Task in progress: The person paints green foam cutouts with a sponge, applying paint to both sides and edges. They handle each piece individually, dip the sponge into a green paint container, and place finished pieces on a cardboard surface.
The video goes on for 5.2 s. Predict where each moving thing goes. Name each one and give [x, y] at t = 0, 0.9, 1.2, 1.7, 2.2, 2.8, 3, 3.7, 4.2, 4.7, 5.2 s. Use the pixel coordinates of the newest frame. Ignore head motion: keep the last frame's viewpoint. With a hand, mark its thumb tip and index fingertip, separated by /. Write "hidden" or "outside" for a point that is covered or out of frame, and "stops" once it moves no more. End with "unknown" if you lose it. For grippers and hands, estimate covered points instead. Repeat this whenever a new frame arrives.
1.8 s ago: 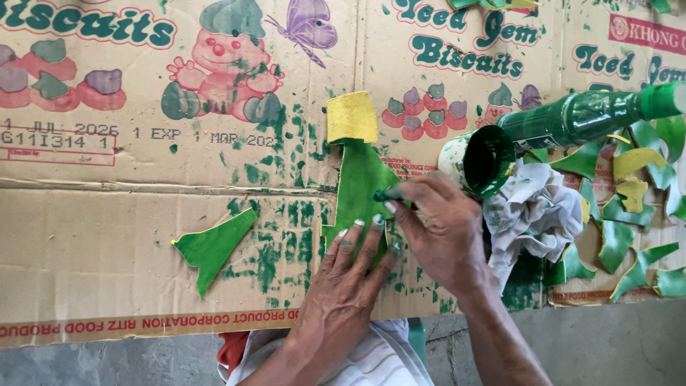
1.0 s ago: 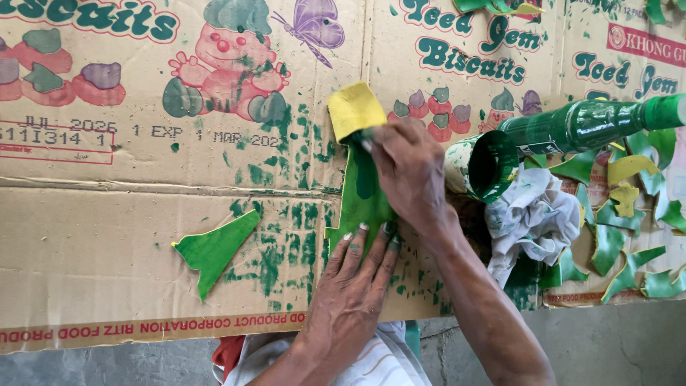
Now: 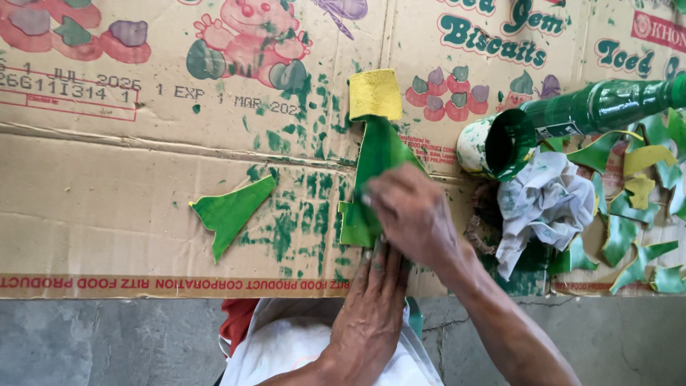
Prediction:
large green foam cutout with yellow flap: [375, 161] [374, 162] [363, 180] [373, 174] [371, 173] [370, 175] [375, 173] [367, 173] [373, 170] stops
small paint-soaked sponge: [364, 193] [354, 215] [368, 164] [369, 221] [384, 190] [387, 129] [397, 179] [387, 160] [367, 226] [360, 228] [352, 215]
right hand: [367, 200]/[367, 190] [362, 221]/[361, 211] [367, 171]/[369, 162] [381, 217]/[378, 209] [391, 184]/[394, 174] [390, 139]/[397, 128] [405, 183]/[409, 170] [390, 175]/[391, 164] [375, 219]/[372, 210] [367, 223]/[361, 219] [350, 227]/[343, 223]

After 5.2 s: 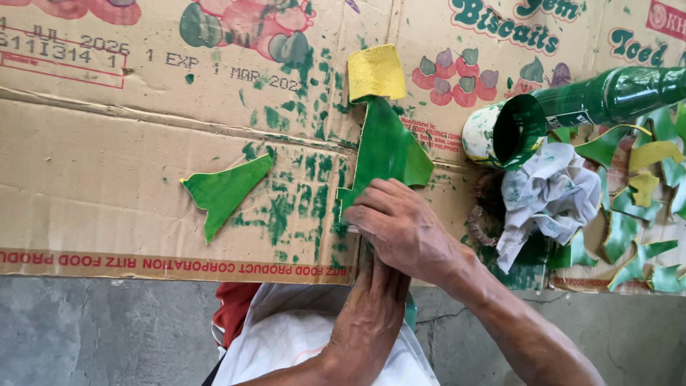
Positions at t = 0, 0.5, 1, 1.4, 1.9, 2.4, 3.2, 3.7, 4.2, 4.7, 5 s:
large green foam cutout with yellow flap: [382, 148] [382, 137] [376, 163] [377, 152] [389, 160] [392, 156] stops
small paint-soaked sponge: [357, 199] [349, 183] [385, 136] [381, 180] [542, 172] [523, 140] [438, 163] [424, 152] [398, 199] [395, 206] [388, 234]
left hand: [388, 308]/[399, 256] [392, 306]/[400, 255] [401, 301]/[405, 258] [396, 313]/[405, 270] [372, 272]/[380, 232] [391, 268]/[406, 221] [357, 247]/[359, 179] [356, 246]/[355, 174] [354, 241]/[356, 173] [353, 242]/[358, 176] [353, 247]/[359, 173]
right hand: [354, 212]/[347, 208] [357, 191]/[356, 182] [385, 138]/[388, 132] [387, 185]/[387, 180] [548, 188]/[564, 176] [530, 134]/[530, 137] [438, 182]/[443, 172] [423, 170]/[430, 159] [412, 207]/[406, 191] [400, 223]/[400, 212] [396, 248]/[396, 231]

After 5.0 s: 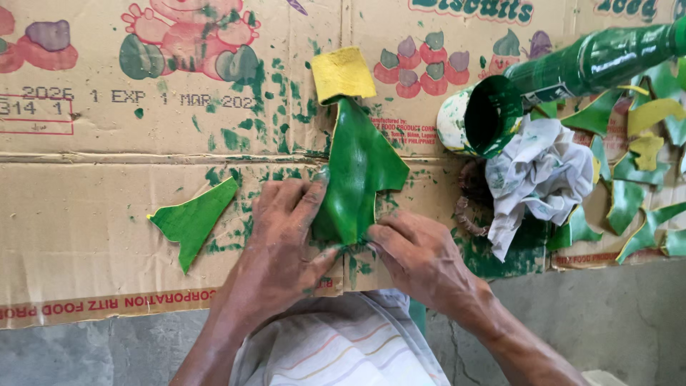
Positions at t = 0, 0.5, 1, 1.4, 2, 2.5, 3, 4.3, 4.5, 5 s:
large green foam cutout with yellow flap: [358, 153] [361, 150] [358, 152] [343, 137] [327, 130] [310, 152] [307, 153] [316, 162] [308, 156] [310, 153]
small paint-soaked sponge: [367, 238] [354, 229] [363, 243] [369, 226] [393, 203] [375, 167] [331, 129] [327, 136] [324, 166] [333, 228]
left hand: [330, 256]/[325, 180] [314, 241]/[314, 178] [334, 246]/[315, 186] [342, 243]/[315, 176] [351, 226]/[304, 157] [325, 257]/[274, 175] [332, 253]/[278, 180] [317, 262]/[286, 185] [314, 262]/[282, 184] [311, 258]/[278, 182]
right hand: [378, 251]/[374, 234] [369, 243]/[363, 222] [382, 247]/[375, 234] [376, 232]/[377, 219] [398, 212]/[406, 199] [378, 176]/[383, 164] [344, 130]/[337, 120] [333, 143]/[333, 134] [333, 169]/[331, 160] [347, 225]/[340, 220]

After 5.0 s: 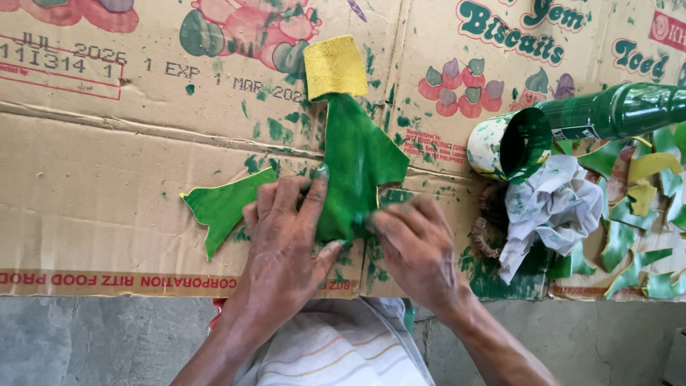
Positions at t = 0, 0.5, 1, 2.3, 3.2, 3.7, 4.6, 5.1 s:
large green foam cutout with yellow flap: [355, 150] [350, 149] [348, 140] [364, 169] [403, 92] [393, 77] [678, 69] [635, 51]
small paint-soaked sponge: [362, 225] [360, 181] [338, 178] [462, 174] [452, 174] [462, 181] outside [656, 100]
left hand: [337, 251]/[322, 172] [333, 251]/[318, 174] [324, 262]/[322, 177] [367, 268]/[323, 171] [364, 135]/[416, 38] [389, 139]/[397, 24] outside [609, 97]/[612, 90]
right hand: [375, 225]/[372, 218] [371, 189]/[371, 180] [348, 187]/[345, 174] [461, 184]/[473, 171] [448, 184]/[462, 171] [457, 196]/[476, 182] outside [660, 107]/[653, 104]

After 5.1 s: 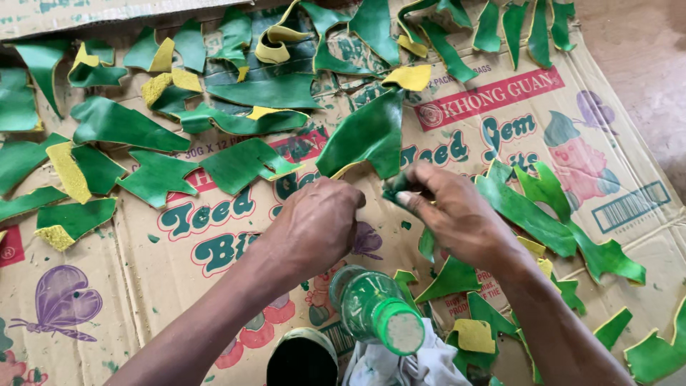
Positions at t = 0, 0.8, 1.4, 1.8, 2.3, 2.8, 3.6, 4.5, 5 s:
large green foam cutout with yellow flap: [370, 131] [363, 108] [363, 108] [363, 108] [363, 108] [363, 108] [363, 108] [363, 108] hidden
small paint-soaked sponge: [396, 189] [423, 185] outside outside outside outside outside outside outside
left hand: [350, 221]/[352, 207] [328, 220]/[347, 192] outside outside outside outside outside outside outside
right hand: [402, 196]/[401, 189] [430, 197]/[421, 165] outside outside outside outside outside outside outside

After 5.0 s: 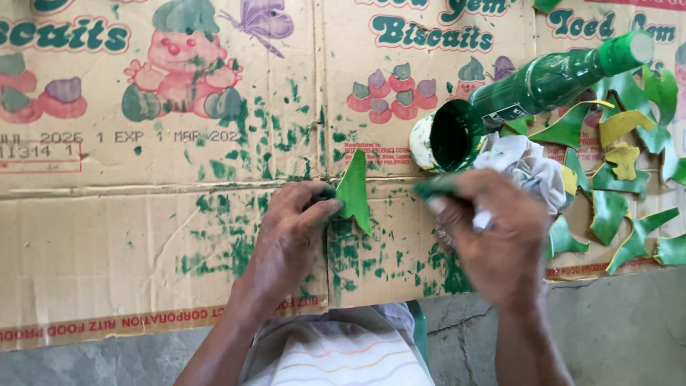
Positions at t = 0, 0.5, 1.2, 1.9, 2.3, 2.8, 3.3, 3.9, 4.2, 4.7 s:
small triangular green foam cutout: [353, 194] [351, 207] [344, 212] [347, 210] [348, 204] [354, 195] [360, 199] [358, 196] [363, 201] [362, 201]
small paint-soaked sponge: [428, 190] [356, 220] [356, 197] [365, 197] [352, 216] [341, 216] [385, 174] [374, 219] [387, 179] [371, 240]
left hand: [319, 225]/[335, 203] [315, 243]/[332, 215] [314, 240]/[323, 211] [314, 234]/[315, 188] [314, 238]/[312, 184] [300, 229]/[304, 179] [325, 242]/[317, 185] [322, 227]/[319, 184] [322, 229]/[318, 193] [326, 228]/[316, 195]
right hand: [433, 200]/[434, 189] [364, 227]/[366, 216] [363, 203]/[364, 196] [367, 204]/[368, 193] [356, 221]/[358, 212] [349, 224]/[349, 213] [390, 182]/[394, 172] [382, 224]/[378, 216] [395, 191]/[397, 179] [374, 243]/[373, 237]

